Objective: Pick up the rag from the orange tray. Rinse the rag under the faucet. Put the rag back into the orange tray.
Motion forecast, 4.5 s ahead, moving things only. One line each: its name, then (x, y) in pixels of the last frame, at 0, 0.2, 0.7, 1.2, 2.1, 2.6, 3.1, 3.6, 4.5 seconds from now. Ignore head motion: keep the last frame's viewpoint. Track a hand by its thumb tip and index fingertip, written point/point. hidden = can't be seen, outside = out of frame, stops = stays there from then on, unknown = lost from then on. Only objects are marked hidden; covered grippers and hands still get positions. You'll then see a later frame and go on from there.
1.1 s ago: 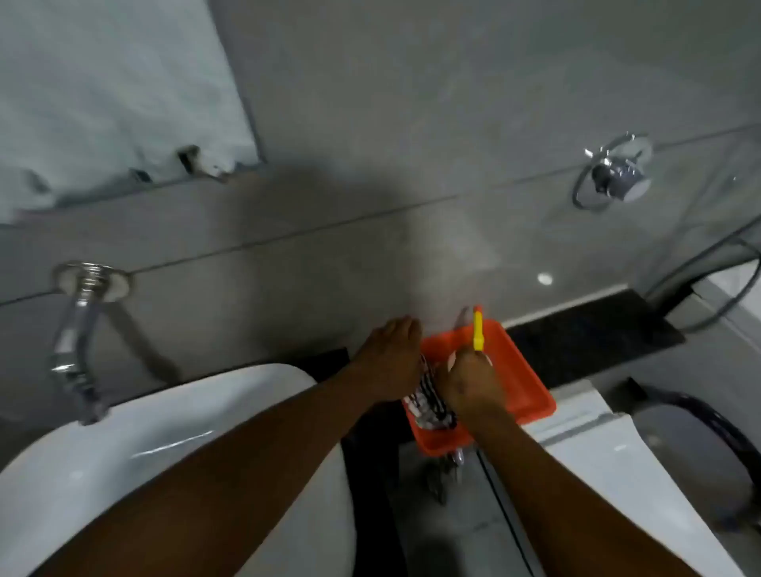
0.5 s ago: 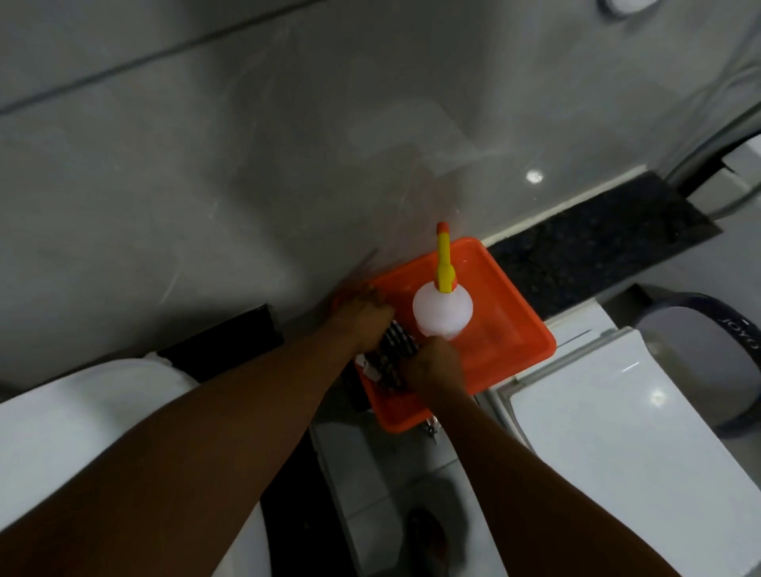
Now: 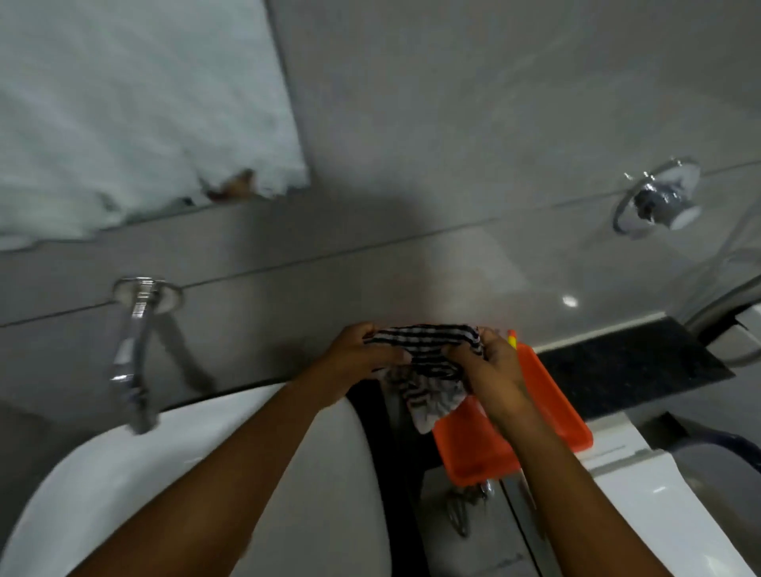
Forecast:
black and white striped rag: (426, 366) (271, 370) (98, 330) (153, 285) (94, 432) (114, 447) (99, 414) (136, 394) (312, 442)
left hand: (409, 361)/(402, 342) (261, 351)/(259, 331) (119, 300)/(126, 321) (179, 318)/(150, 300) (147, 421)/(170, 398) (153, 442)/(161, 438) (94, 399)/(122, 399) (119, 377)/(163, 372) (296, 404)/(310, 404)
right hand: (448, 352)/(449, 341) (312, 333)/(315, 331) (138, 281)/(150, 274) (243, 292)/(217, 245) (240, 290)/(214, 241) (242, 291)/(213, 244) (244, 292)/(215, 243) (244, 300)/(214, 245) (359, 458)/(352, 418)

